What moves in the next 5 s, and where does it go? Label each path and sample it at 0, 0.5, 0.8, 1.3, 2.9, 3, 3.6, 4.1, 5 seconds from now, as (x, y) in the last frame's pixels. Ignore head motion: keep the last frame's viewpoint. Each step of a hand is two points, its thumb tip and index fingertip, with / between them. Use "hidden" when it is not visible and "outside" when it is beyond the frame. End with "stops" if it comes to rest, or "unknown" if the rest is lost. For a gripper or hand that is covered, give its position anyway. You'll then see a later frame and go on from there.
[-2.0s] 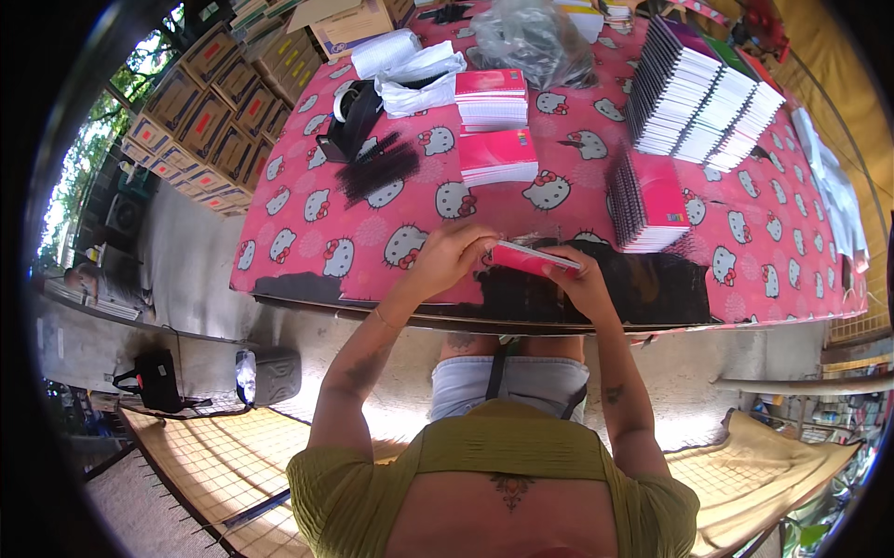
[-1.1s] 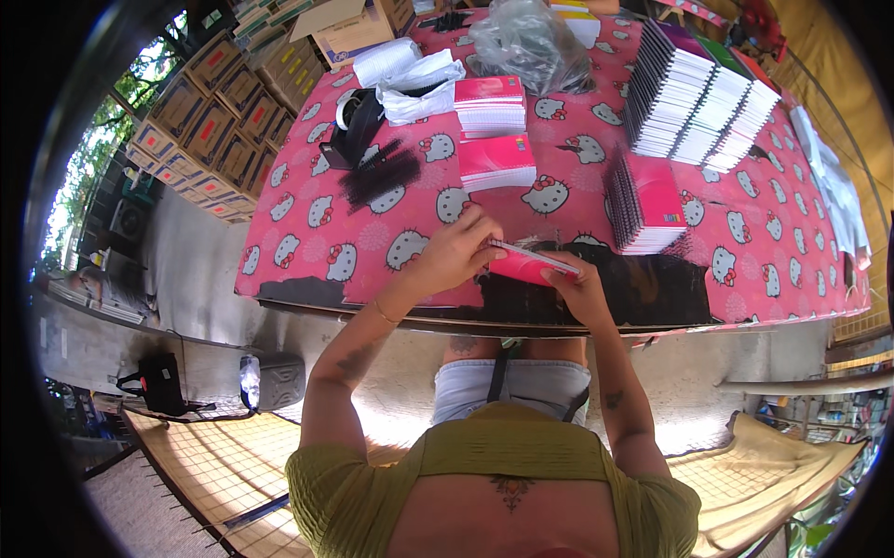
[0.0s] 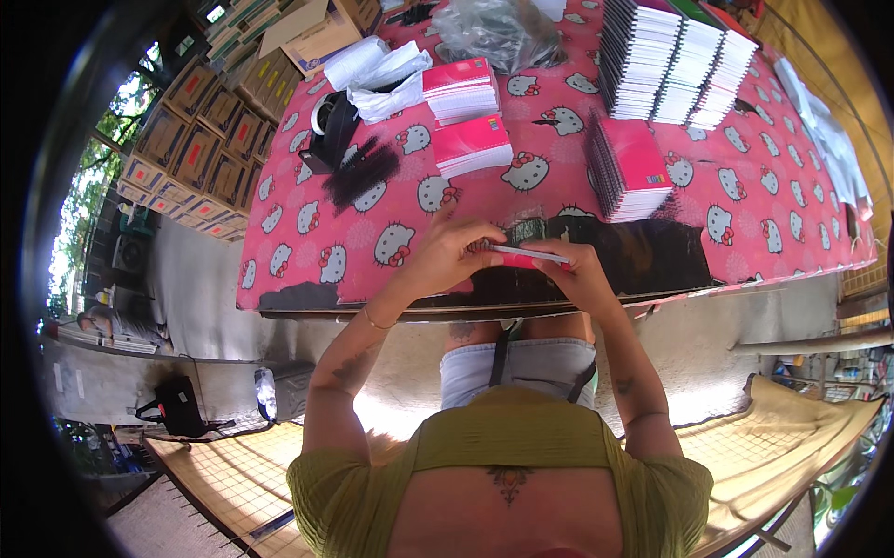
pink notebook: (525, 258) (523, 257) (522, 251) (520, 254) (528, 258) (529, 258) (587, 169) (636, 149) (639, 154)
pink notebook: (471, 138) (471, 138) (471, 138) (471, 138) (471, 138) (471, 138) (471, 138) (471, 138) (529, 219)
black spiral binding coil: (487, 246) (486, 245) (492, 240) (497, 244) (529, 249) (530, 250) (610, 173) (663, 148) hidden
left hand: (496, 260)/(497, 244) (495, 259)/(494, 243) (490, 257)/(493, 229) (520, 273)/(483, 220) (525, 255)/(527, 241) (525, 255)/(528, 241) (588, 179)/(582, 149) (620, 115)/(618, 96) (497, 221)/(512, 194)
right hand: (539, 263)/(527, 244) (534, 263)/(522, 246) (533, 260)/(524, 243) (526, 262)/(517, 242) (555, 255)/(550, 246) (555, 254)/(551, 246) (591, 202)/(603, 168) (657, 157)/(663, 134) (544, 231)/(554, 198)

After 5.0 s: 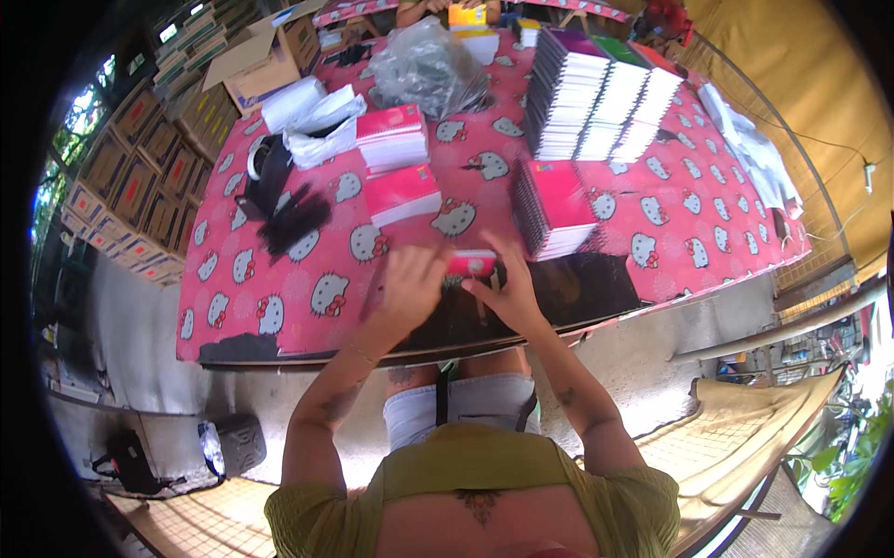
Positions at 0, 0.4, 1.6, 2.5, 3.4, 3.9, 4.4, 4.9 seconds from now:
pink notebook: (461, 264) (463, 285) (457, 287) (450, 291) (455, 284) (461, 289) (472, 282) (459, 283)
black spiral binding coil: (372, 287) (372, 287) (388, 278) (440, 280) hidden hidden (492, 271) (511, 282)
left hand: (430, 267)/(445, 241) (413, 270)/(403, 244) (401, 284)/(397, 272) (419, 281)/(419, 269) (449, 298)/(413, 249) (462, 293)/(425, 240) (458, 288)/(454, 270) (453, 289)/(450, 271)
right hand: (477, 274)/(484, 242) (472, 286)/(471, 274) (467, 287)/(464, 279) (461, 290)/(459, 278) (458, 284)/(457, 268) (462, 287)/(458, 274) (471, 292)/(465, 277) (462, 293)/(458, 277)

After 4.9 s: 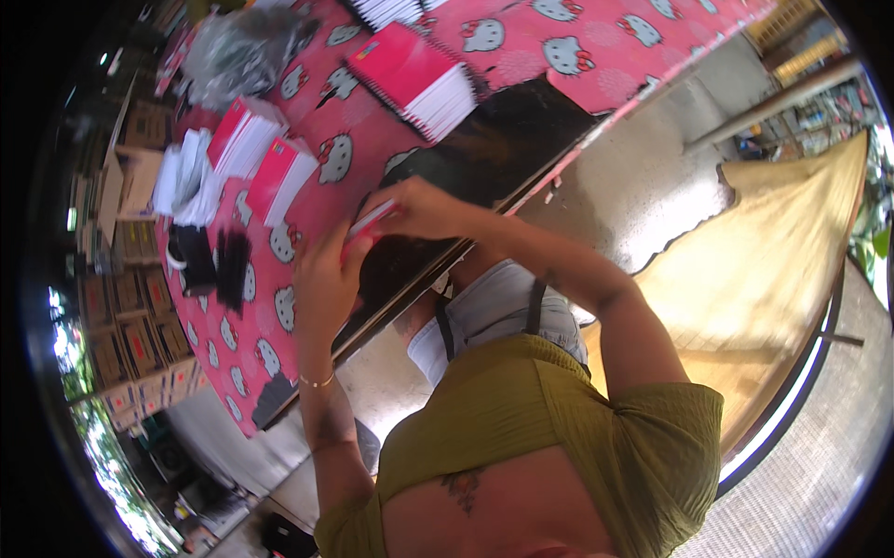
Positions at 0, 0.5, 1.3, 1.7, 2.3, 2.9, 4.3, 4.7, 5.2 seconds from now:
pink notebook: (370, 225) (345, 249) (354, 250) (381, 231) (358, 250) (381, 239) (381, 67) stops
pink notebook: (274, 174) (274, 174) (274, 174) (274, 174) (274, 174) (274, 174) (268, 179) (377, 213) (367, 213)
black spiral binding coil: (349, 230) (320, 254) (329, 254) (330, 253) (332, 251) (338, 248) (348, 99) stops
left hand: (360, 241)/(349, 224) (332, 255)/(327, 243) (397, 271)/(334, 248) (399, 248)/(336, 225) (416, 258)/(357, 225) (376, 234)/(362, 227) (283, 199)/(274, 180) (307, 230)/(299, 217) (250, 258)/(241, 257)
right hand: (376, 234)/(362, 222) (362, 252)/(349, 237) (370, 249)/(354, 233) (378, 245)/(363, 232) (381, 239)/(368, 228) (392, 211)/(384, 208) (458, 102)/(448, 50) (388, 211)/(373, 179) (378, 217)/(370, 203)

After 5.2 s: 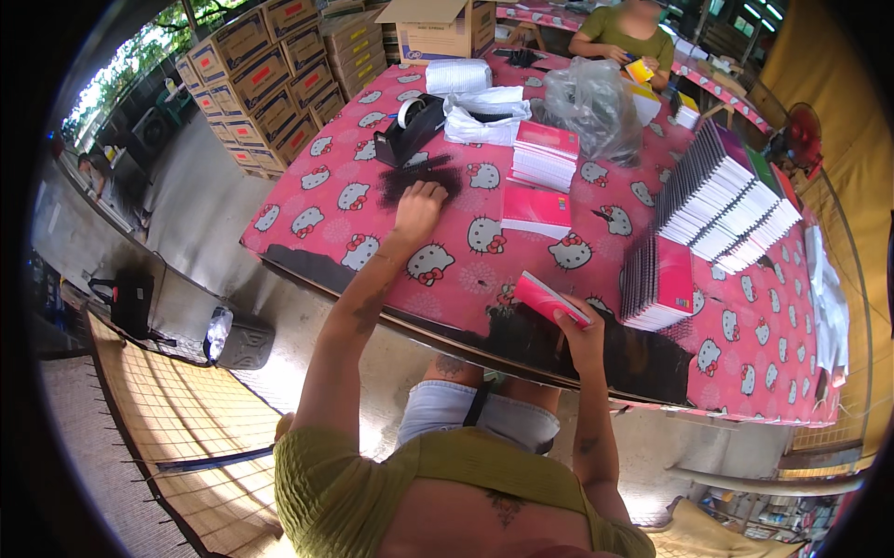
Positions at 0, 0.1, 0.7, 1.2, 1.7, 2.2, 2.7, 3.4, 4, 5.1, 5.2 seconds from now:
pink notebook: (550, 301) (553, 303) (549, 306) (548, 308) (544, 311) (555, 313) (549, 318) (547, 325) (546, 319) (530, 305) (526, 304)
black spiral binding coil: hidden hidden (441, 196) (496, 274) (514, 281) hidden hidden hidden (542, 303) (525, 288) (525, 293)
left hand: (446, 199)/(443, 188) (446, 202)/(444, 190) (453, 214)/(453, 201) (504, 282)/(506, 267) (521, 292)/(531, 276) (533, 330)/(535, 284) (544, 321)/(545, 264) (547, 345)/(550, 291) (536, 343)/(544, 296) (548, 355)/(553, 303) (545, 362)/(551, 314)
right hand: (556, 313)/(558, 299) (557, 313)/(559, 299) (555, 314)/(555, 299) (553, 317)/(552, 302) (553, 320)/(551, 304) (564, 316)/(565, 299) (556, 318)/(557, 299) (546, 323)/(545, 309) (536, 323)/(535, 308) stops

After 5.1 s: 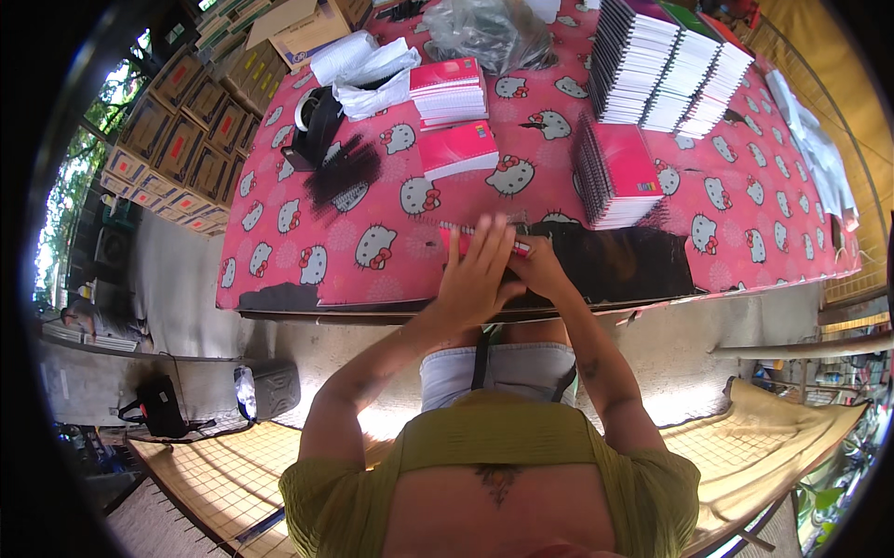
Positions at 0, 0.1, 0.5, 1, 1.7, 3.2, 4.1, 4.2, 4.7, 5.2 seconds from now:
pink notebook: (486, 247) (481, 247) (510, 255) (514, 255) (628, 137) (628, 157) stops
pink notebook: (457, 145) (457, 145) (457, 145) (457, 145) (457, 145) (518, 238) (518, 240) stops
black spiral binding coil: (472, 232) (473, 237) (469, 240) (505, 245) (660, 136) hidden hidden hidden hidden hidden
black spiral binding coil: hidden hidden hidden hidden hidden (364, 183) (448, 234) (449, 232) (459, 229) (466, 227)
left hand: (524, 291)/(508, 235) (523, 300)/(509, 248) (513, 257)/(515, 237) (508, 254)/(507, 238) (620, 126)/(628, 98) (386, 194)/(383, 188) (458, 239)/(456, 228) (460, 238)/(460, 227) (473, 238)/(473, 223) (485, 242)/(482, 209)
right hand: (499, 256)/(495, 240) (498, 257)/(494, 243) (503, 262)/(502, 244) (530, 247)/(530, 240) (646, 151)/(649, 123) (526, 244)/(520, 228) (525, 246)/(518, 230) stops

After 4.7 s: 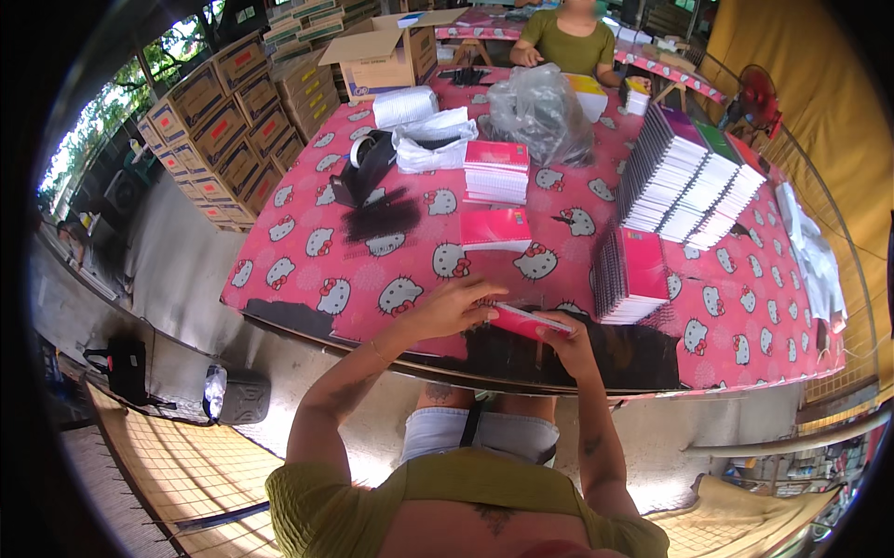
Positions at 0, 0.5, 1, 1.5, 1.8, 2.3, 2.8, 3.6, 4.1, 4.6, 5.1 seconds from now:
pink notebook: (531, 324) (528, 326) (532, 324) (531, 331) (533, 330) (530, 332) (545, 324) (513, 330) (528, 332) (531, 335) (544, 299)
black spiral binding coil: (485, 300) (490, 300) (468, 310) (474, 311) (474, 312) (474, 313) (474, 314) (481, 303) (517, 320) (532, 325) (549, 287)
left hand: (495, 311)/(498, 298) (504, 317)/(507, 286) (521, 351)/(509, 297) (528, 359)/(519, 307) (513, 324)/(515, 311) (530, 348)/(520, 290) (543, 349)/(532, 293) (537, 365)/(527, 309) (528, 332)/(534, 316) (530, 332)/(533, 318) (539, 297)/(553, 286)
right hand: (537, 331)/(533, 318) (536, 332)/(533, 317) (537, 328)/(536, 311) (531, 331)/(529, 311) (525, 335)/(523, 318) (524, 333)/(521, 315) (528, 330)/(524, 318) (518, 336)/(515, 321) (524, 335)/(527, 316) (549, 331)/(548, 326) (600, 309)/(614, 292)

